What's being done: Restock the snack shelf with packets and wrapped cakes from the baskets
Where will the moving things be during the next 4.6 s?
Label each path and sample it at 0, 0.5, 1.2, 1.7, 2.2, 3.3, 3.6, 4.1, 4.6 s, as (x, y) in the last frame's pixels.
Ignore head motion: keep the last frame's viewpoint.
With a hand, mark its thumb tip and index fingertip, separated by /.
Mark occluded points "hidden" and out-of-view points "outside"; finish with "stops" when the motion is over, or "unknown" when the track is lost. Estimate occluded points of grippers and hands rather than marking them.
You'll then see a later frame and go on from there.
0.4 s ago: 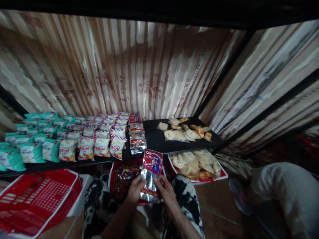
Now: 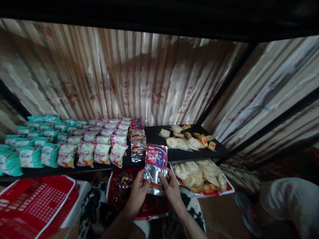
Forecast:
red and silver foil snack packet: (156, 169) (145, 139) (139, 137) stops
red and silver foil snack packet: hidden hidden hidden hidden hidden (137, 187) (138, 188) (140, 188) (145, 187)
left hand: (151, 179)/(148, 169) (142, 152)/(143, 145) (141, 150)/(140, 144) (141, 152)/(140, 143) (141, 152)/(142, 144) (134, 204)/(137, 202) (133, 203)/(136, 199) (135, 197)/(137, 191) (140, 186)/(142, 189)
right hand: (160, 173)/(161, 169) (149, 138)/(150, 135) (145, 139)/(145, 136) stops

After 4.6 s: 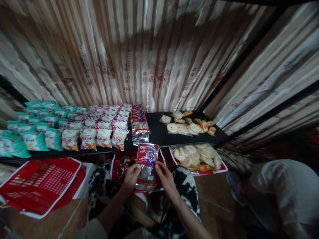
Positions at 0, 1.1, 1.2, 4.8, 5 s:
red and silver foil snack packet: (147, 167) (147, 123) (147, 123) (139, 121) (139, 121)
left hand: (141, 166)/(143, 168) (144, 136)/(144, 130) (143, 134)/(142, 127) (140, 176)/(139, 178) (136, 178)/(138, 180)
right hand: (155, 166)/(155, 163) (153, 124)/(156, 121) (151, 122)/(155, 119) unknown

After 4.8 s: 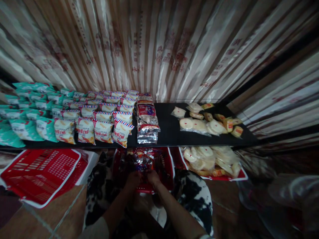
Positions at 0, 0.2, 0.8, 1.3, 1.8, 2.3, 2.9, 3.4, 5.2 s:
red and silver foil snack packet: (144, 164) (143, 164) (145, 166) (146, 166) (161, 156) (157, 113) (149, 104) (146, 102) (146, 103)
left hand: (144, 175)/(142, 177) (139, 176)/(141, 178) (144, 179)/(142, 164) (149, 178)/(148, 177) (160, 164)/(158, 155) (154, 129)/(156, 118) (149, 114)/(150, 107) (147, 112)/(149, 105) unknown

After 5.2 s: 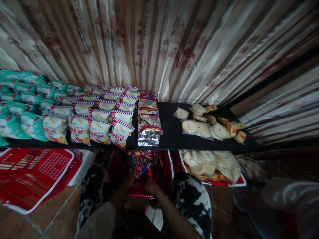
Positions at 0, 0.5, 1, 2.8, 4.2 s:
red and silver foil snack packet: (140, 169) (141, 166) (141, 182) (162, 113) (149, 109)

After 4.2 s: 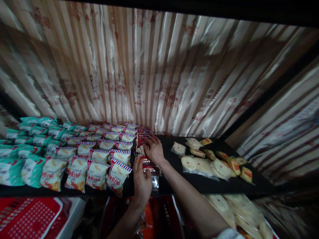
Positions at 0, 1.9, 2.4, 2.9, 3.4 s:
red and silver foil snack packet: hidden hidden (133, 216) (141, 231) outside

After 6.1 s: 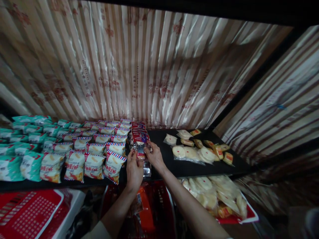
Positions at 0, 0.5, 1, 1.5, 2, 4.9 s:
red and silver foil snack packet: (141, 145) (140, 146) (141, 145) (141, 130) (139, 126) (138, 128)
left hand: (139, 160)/(138, 150) (137, 160)/(138, 152) (138, 158)/(139, 152) (142, 139)/(144, 136) (139, 133)/(142, 132) (128, 222)/(126, 226)
right hand: (146, 148)/(146, 142) (147, 148)/(146, 143) (149, 145)/(147, 140) (148, 130)/(147, 127) (143, 127)/(141, 127) outside

